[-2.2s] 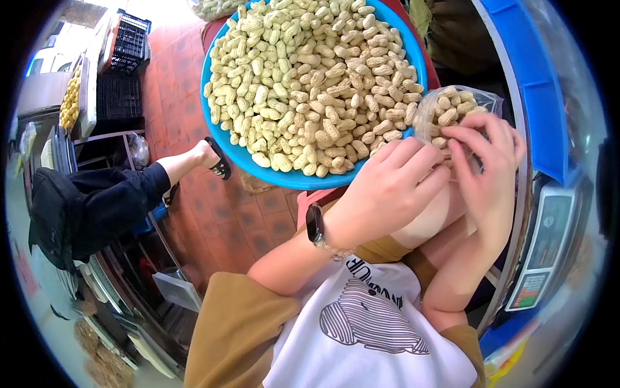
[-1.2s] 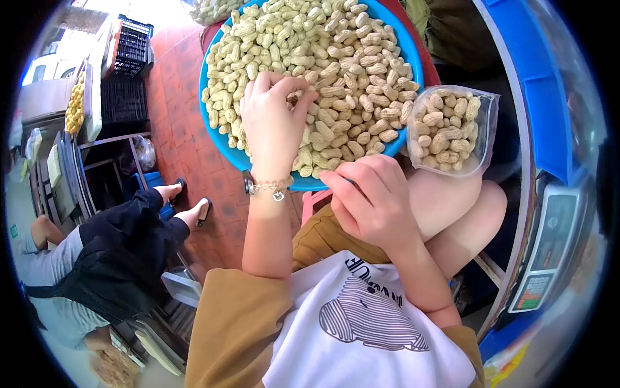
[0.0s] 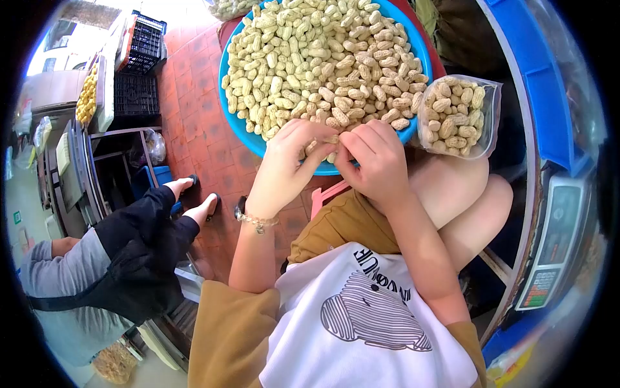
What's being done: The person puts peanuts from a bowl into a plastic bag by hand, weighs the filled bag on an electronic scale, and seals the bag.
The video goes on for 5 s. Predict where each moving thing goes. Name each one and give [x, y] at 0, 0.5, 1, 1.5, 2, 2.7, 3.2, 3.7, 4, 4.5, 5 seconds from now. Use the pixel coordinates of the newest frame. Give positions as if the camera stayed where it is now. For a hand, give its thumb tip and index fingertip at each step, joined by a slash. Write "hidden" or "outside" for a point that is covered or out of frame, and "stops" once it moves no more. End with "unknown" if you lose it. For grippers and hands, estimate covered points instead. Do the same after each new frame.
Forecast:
tan peanut in shell: [332, 140] [355, 140] [367, 129] [359, 144] [330, 136] [281, 125] [234, 123] hidden hidden hidden hidden
left hand: [328, 146]/[330, 133] [345, 147]/[350, 135] [357, 136]/[363, 126] [351, 150]/[355, 136] [321, 112]/[332, 115] [268, 121]/[287, 120] [226, 122]/[238, 118] [233, 93]/[244, 89] [212, 99]/[223, 95] [310, 88]/[312, 80] [354, 94]/[351, 78]
right hand: [343, 147]/[350, 148] [359, 144]/[365, 147] [370, 133]/[374, 140] [359, 145]/[367, 153] [363, 135]/[358, 142] [342, 156]/[338, 146] [332, 168]/[326, 156] [330, 181]/[335, 178] [329, 184]/[333, 179] [327, 182]/[331, 179] [331, 176]/[336, 173]

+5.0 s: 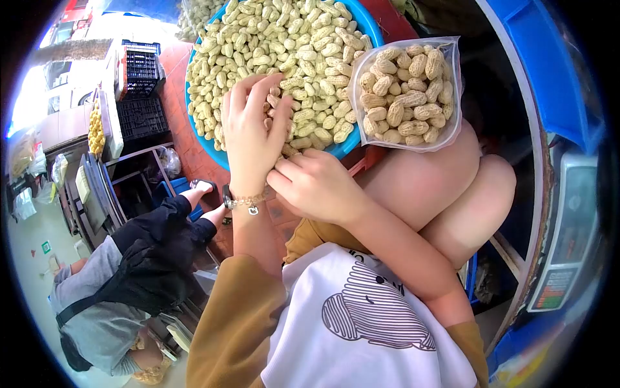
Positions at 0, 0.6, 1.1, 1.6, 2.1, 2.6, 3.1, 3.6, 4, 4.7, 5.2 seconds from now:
pale peanut in shell: hidden [280, 100] [250, 105] [245, 122] [261, 129] [215, 112] [240, 109] [230, 117] [183, 164] [179, 167] [226, 149]
left hand: [289, 99]/[282, 83] [289, 103]/[286, 96] [260, 106]/[267, 101] [256, 125]/[253, 121] [267, 133]/[264, 139] [212, 115]/[223, 109] [238, 107]/[247, 111] [224, 133]/[231, 106] [196, 188]/[177, 140] [160, 174]/[195, 169] [219, 141]/[233, 150]
right hand: [284, 185]/[286, 182] [288, 164]/[292, 161] [292, 159]/[289, 154] [293, 158]/[286, 149] [294, 155]/[289, 146] [289, 158]/[287, 153] stops

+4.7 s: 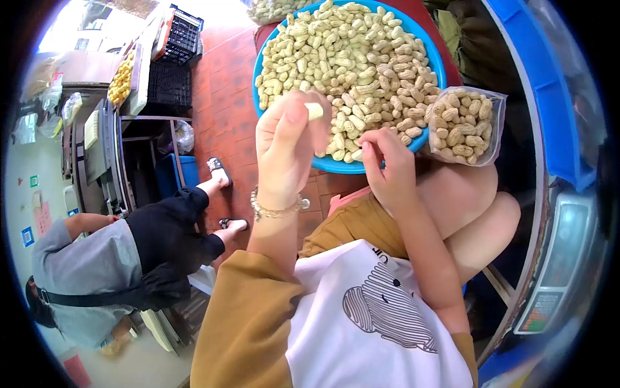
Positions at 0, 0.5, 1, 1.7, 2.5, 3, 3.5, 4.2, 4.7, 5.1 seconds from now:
pale peanut in shell: [312, 111] [305, 124] hidden hidden hidden hidden hidden hidden hidden hidden
pale peanut in shell: hidden hidden hidden hidden hidden hidden hidden [390, 101] [426, 117] [413, 114]
left hand: [291, 108]/[323, 119] [301, 114]/[311, 127] [358, 134]/[356, 141] [267, 101]/[271, 95] [249, 98]/[252, 90] [424, 166]/[433, 144] [382, 120]/[378, 108] [393, 107]/[395, 101] [418, 125]/[423, 99] [402, 109]/[408, 115]
right hand: [366, 145]/[365, 144] [364, 146]/[364, 146] [366, 146]/[366, 144] [364, 145]/[364, 145] [370, 156]/[369, 153] [516, 130]/[508, 113] [505, 113]/[499, 98] [512, 124]/[507, 116] [505, 125]/[499, 118] [503, 125]/[498, 118]

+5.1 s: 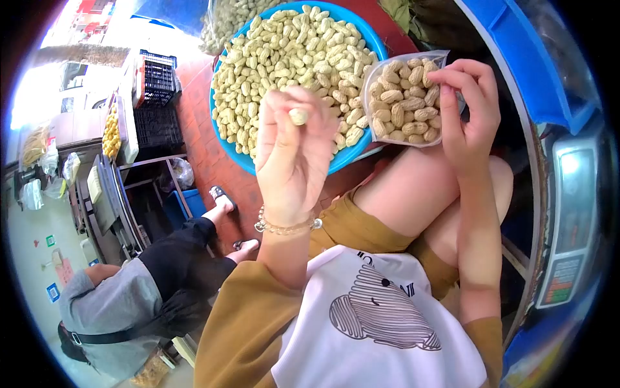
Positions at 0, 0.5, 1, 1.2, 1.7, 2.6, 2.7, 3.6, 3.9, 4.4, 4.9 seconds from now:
clear zip bag of peanuts: [405, 100] [406, 101] [409, 101] [410, 101] [409, 100] [428, 129] [441, 134] hidden hidden hidden hidden
left hand: [282, 117]/[294, 119] [246, 98]/[252, 113] [262, 105]/[278, 110] [269, 103]/[263, 103] [379, 153]/[375, 127] [380, 139]/[396, 124] [395, 133]/[419, 114] unknown
right hand: [448, 83]/[437, 77] [446, 83]/[435, 73] [445, 81]/[435, 71] [444, 79]/[435, 70] [456, 71]/[438, 57] [499, 120]/[503, 116] [522, 128]/[524, 125] unknown

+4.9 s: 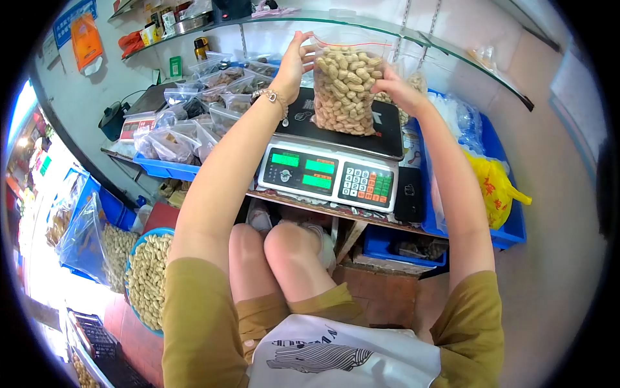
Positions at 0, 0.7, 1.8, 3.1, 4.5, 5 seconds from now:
clear zip bag of peanuts: [347, 88] [347, 87] [316, 115] [253, 229] [258, 227] [261, 233]
left hand: [297, 30]/[312, 33] [290, 50]/[312, 54] [314, 167]/[279, 111] [227, 242]/[236, 209] [238, 227]/[242, 217] [241, 220]/[241, 212]
right hand: [371, 86]/[366, 54] [370, 100]/[377, 64] [308, 170]/[334, 108] [245, 269]/[259, 212] stops

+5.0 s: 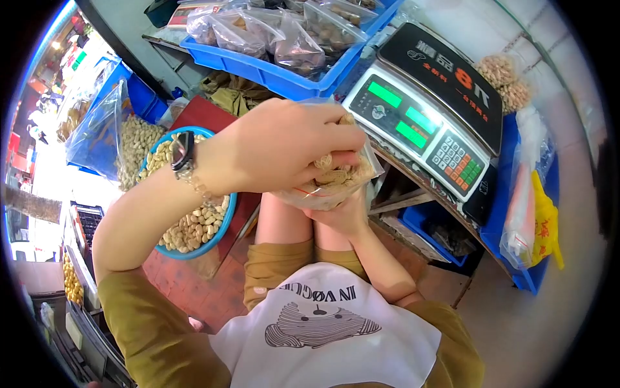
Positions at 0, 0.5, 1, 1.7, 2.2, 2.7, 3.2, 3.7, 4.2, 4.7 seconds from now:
clear zip bag of peanuts: [337, 175] [331, 167] [324, 154] [328, 154] [403, 115] [493, 47] [479, 59] [478, 57] [478, 63] [478, 63]
handful of peanuts: [325, 158] [321, 121] [179, 83] [168, 180] hidden hidden hidden hidden hidden hidden
left hand: [340, 161]/[344, 148] [346, 132]/[346, 121] [163, 32]/[198, 37] [169, 175]/[164, 173] [294, 141]/[295, 93] [482, 45]/[470, 28] [460, 26]/[458, 28] unknown
right hand: [301, 207]/[339, 148] [300, 202]/[329, 150] [303, 202]/[321, 165] [306, 198]/[347, 151] [373, 171]/[432, 121] [485, 63]/[512, 50] [474, 81]/[504, 58] [487, 93]/[525, 67] [491, 91]/[529, 67] [527, 130]/[544, 102]

